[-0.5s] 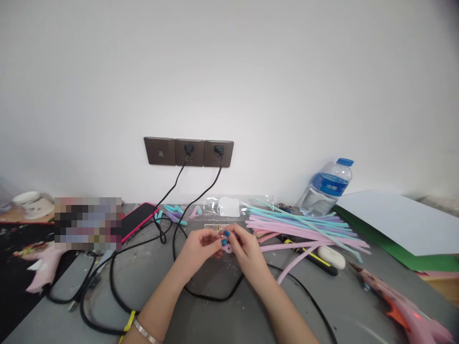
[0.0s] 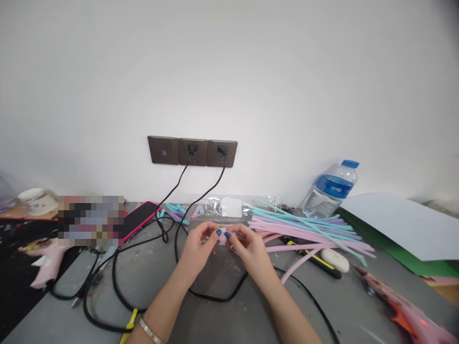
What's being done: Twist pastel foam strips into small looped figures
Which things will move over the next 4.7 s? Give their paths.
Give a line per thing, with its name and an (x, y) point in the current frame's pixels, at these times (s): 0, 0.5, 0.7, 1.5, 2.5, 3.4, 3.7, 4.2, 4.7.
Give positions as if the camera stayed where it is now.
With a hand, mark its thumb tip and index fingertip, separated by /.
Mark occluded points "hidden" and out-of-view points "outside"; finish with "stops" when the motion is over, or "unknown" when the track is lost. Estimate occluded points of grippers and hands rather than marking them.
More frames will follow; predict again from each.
left hand: (222, 230)/(222, 234) (222, 235)/(222, 239) (222, 234)/(225, 237) (225, 238)/(227, 243) (220, 232)/(221, 239) (220, 235)/(222, 240) (229, 236)/(233, 236) (221, 231)/(224, 231) (224, 237)/(231, 237)

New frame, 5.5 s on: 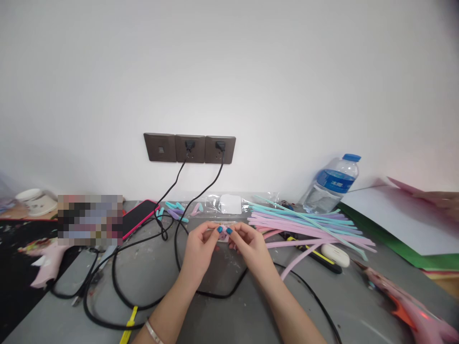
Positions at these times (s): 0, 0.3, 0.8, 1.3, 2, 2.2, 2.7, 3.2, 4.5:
left hand: (222, 228)/(224, 230) (228, 232)/(230, 231) (221, 226)/(224, 227) (223, 225)/(225, 227) (222, 229)/(221, 220) (221, 231)/(221, 223) (228, 231)/(225, 227) stops

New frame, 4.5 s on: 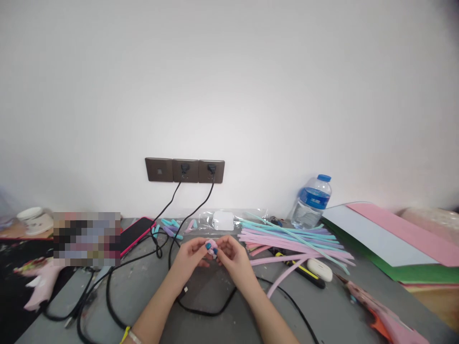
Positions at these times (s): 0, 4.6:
right hand: (212, 248)/(216, 247) (290, 198)/(288, 223)

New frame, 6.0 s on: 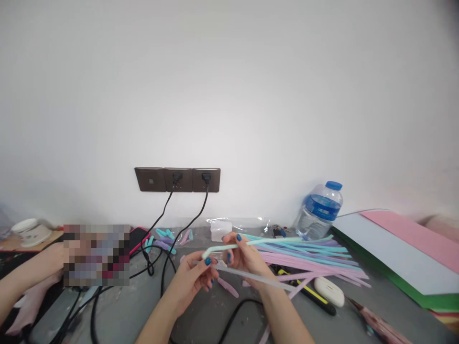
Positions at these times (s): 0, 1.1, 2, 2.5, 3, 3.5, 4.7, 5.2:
mint green fuzzy strip: (233, 247) (240, 248) (236, 239) (241, 249) (233, 253) (228, 242) (229, 255) (231, 252)
translucent glue stick: (255, 277) (254, 289) (245, 272) (247, 280) (245, 288) (245, 284) (210, 261) (233, 296)
left hand: (211, 257)/(213, 263) (215, 256)/(217, 265) (221, 278)/(219, 266) (218, 274)/(217, 276) (216, 293)/(216, 286) (217, 284)/(217, 293) (206, 267)/(209, 271) (200, 301)/(195, 319)
right hand: (235, 236)/(227, 244) (222, 244)/(216, 264) (225, 258)/(225, 261) (223, 261)/(225, 261) (220, 278)/(221, 277) (217, 272)/(217, 273) (217, 264)/(216, 270) (221, 263)/(224, 262)

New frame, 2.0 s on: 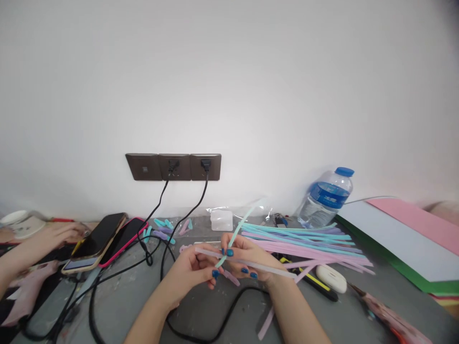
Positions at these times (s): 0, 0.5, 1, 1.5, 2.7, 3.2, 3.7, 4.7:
mint green fuzzy strip: (237, 229) (242, 240) (234, 244) (228, 233) (230, 246) (232, 244) (226, 245) (263, 293)
translucent glue stick: (247, 264) (249, 272) (247, 280) (247, 275) (209, 251) (235, 288) (238, 286) (241, 299)
left hand: (222, 270)/(219, 257) (218, 265)/(217, 267) (216, 285)/(217, 277) (217, 275)/(218, 284) (205, 258)/(208, 262) (200, 294)/(194, 312) (197, 292)/(201, 305) (215, 299)/(212, 314)
right hand: (226, 250)/(226, 252) (224, 253)/(226, 252) (220, 270)/(221, 268) (218, 265)/(217, 264) (217, 256)/(216, 262) (222, 256)/(225, 254) (214, 249)/(220, 252) (244, 305)/(255, 322)

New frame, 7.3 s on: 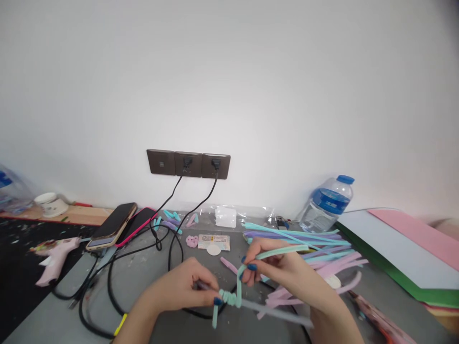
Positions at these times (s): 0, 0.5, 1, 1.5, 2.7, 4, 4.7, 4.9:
mint green fuzzy strip: (241, 277) (222, 250) (220, 248) (228, 250) (214, 251) (220, 231) (223, 237) (223, 239)
translucent glue stick: (258, 308) (236, 255) (226, 228) (239, 237) (244, 251) (227, 222) (230, 227) (227, 230)
left hand: (221, 300)/(213, 311) (204, 254)/(203, 269) (200, 241)/(202, 249) (209, 251)/(210, 256) (197, 253)/(196, 267) (212, 241)/(214, 252) (216, 245)/(217, 259) (218, 246)/(217, 263)
right hand: (247, 259)/(247, 264) (231, 251)/(233, 256) (228, 256)/(230, 261) (238, 259)/(238, 269) (234, 243)/(237, 256) (234, 228)/(227, 223) (217, 241)/(213, 232) (218, 241)/(214, 237)

